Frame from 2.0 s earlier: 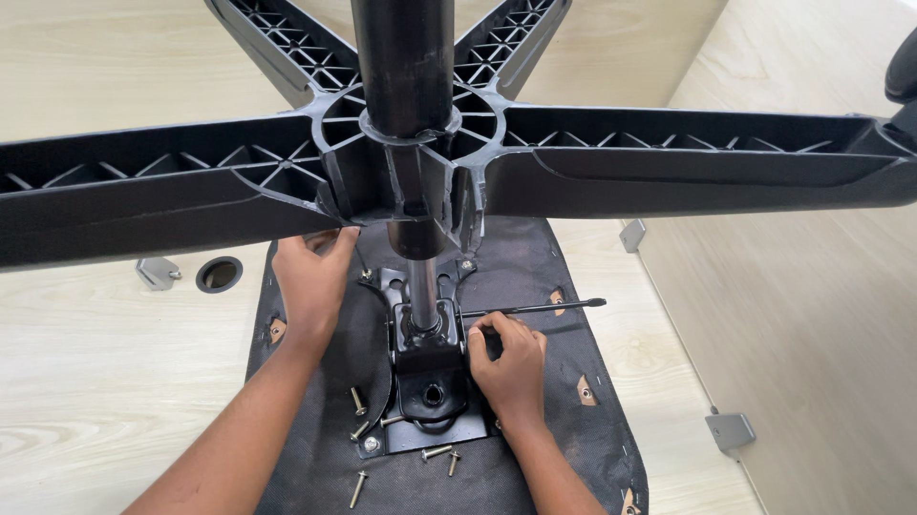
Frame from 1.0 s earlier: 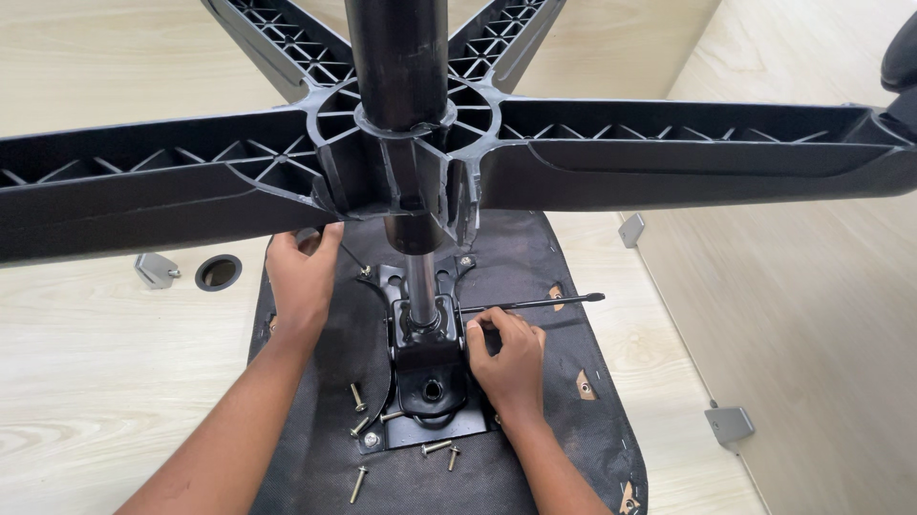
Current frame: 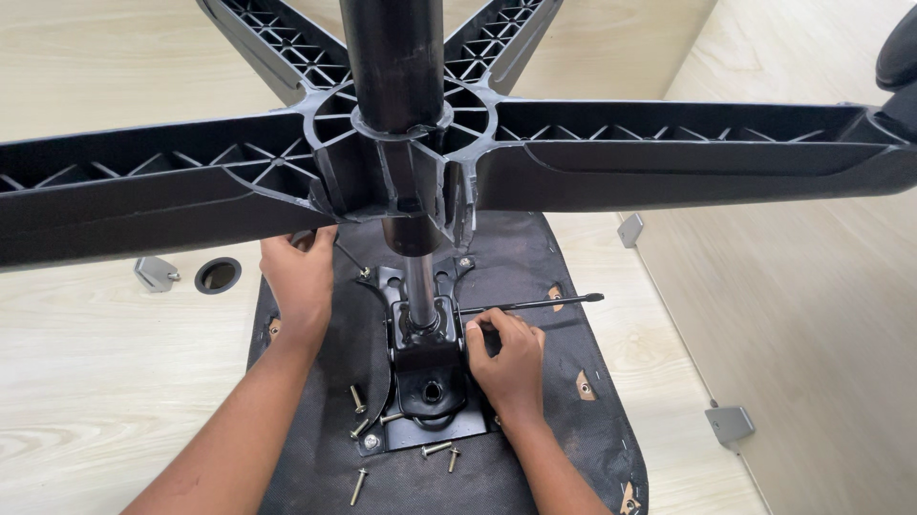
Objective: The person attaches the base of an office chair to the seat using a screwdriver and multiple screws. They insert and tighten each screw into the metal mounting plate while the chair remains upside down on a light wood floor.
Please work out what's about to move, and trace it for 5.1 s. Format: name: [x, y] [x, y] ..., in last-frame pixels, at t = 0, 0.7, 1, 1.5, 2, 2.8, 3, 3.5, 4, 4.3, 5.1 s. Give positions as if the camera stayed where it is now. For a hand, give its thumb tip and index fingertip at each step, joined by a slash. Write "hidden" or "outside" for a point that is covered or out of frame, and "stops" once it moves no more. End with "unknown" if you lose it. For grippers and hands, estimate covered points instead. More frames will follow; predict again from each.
left hand: [329, 221]/[312, 225] [343, 228]/[325, 237] [338, 224]/[326, 223] [340, 224]/[327, 225] [336, 215]/[311, 219] [332, 220]/[315, 220] [333, 222]/[321, 222] [331, 220]/[318, 222] [333, 221]/[327, 224] [340, 226]/[330, 227] [346, 224]/[336, 225]

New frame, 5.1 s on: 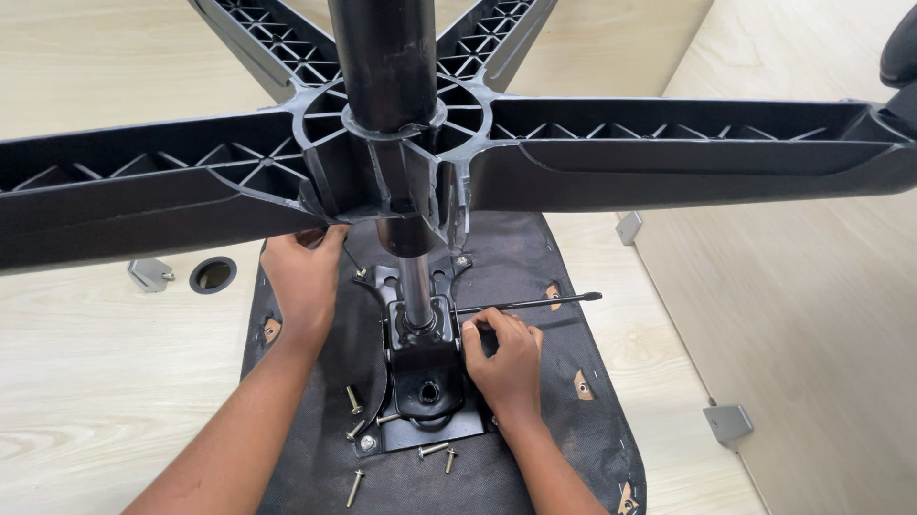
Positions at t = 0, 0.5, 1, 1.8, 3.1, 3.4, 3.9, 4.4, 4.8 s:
left hand: [341, 224]/[330, 225] [331, 225]/[331, 229] [332, 222]/[333, 226] [329, 220]/[305, 214] [323, 221]/[320, 225] [330, 220]/[339, 236] [325, 223]/[333, 243] [326, 227]/[331, 239] [326, 225]/[326, 228]

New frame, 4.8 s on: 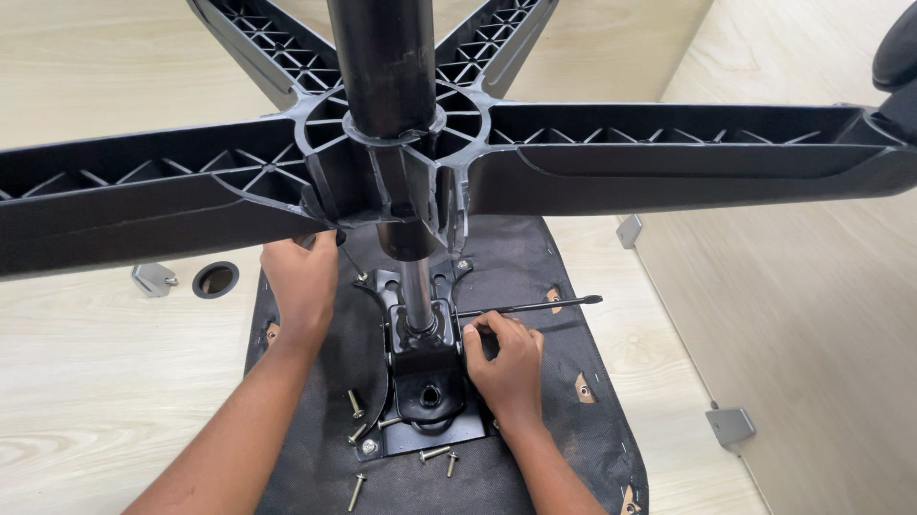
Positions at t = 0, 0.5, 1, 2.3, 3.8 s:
left hand: [327, 230]/[327, 233] [329, 225]/[328, 243] [326, 225]/[326, 229] [343, 221]/[335, 226] [341, 225]/[337, 242]

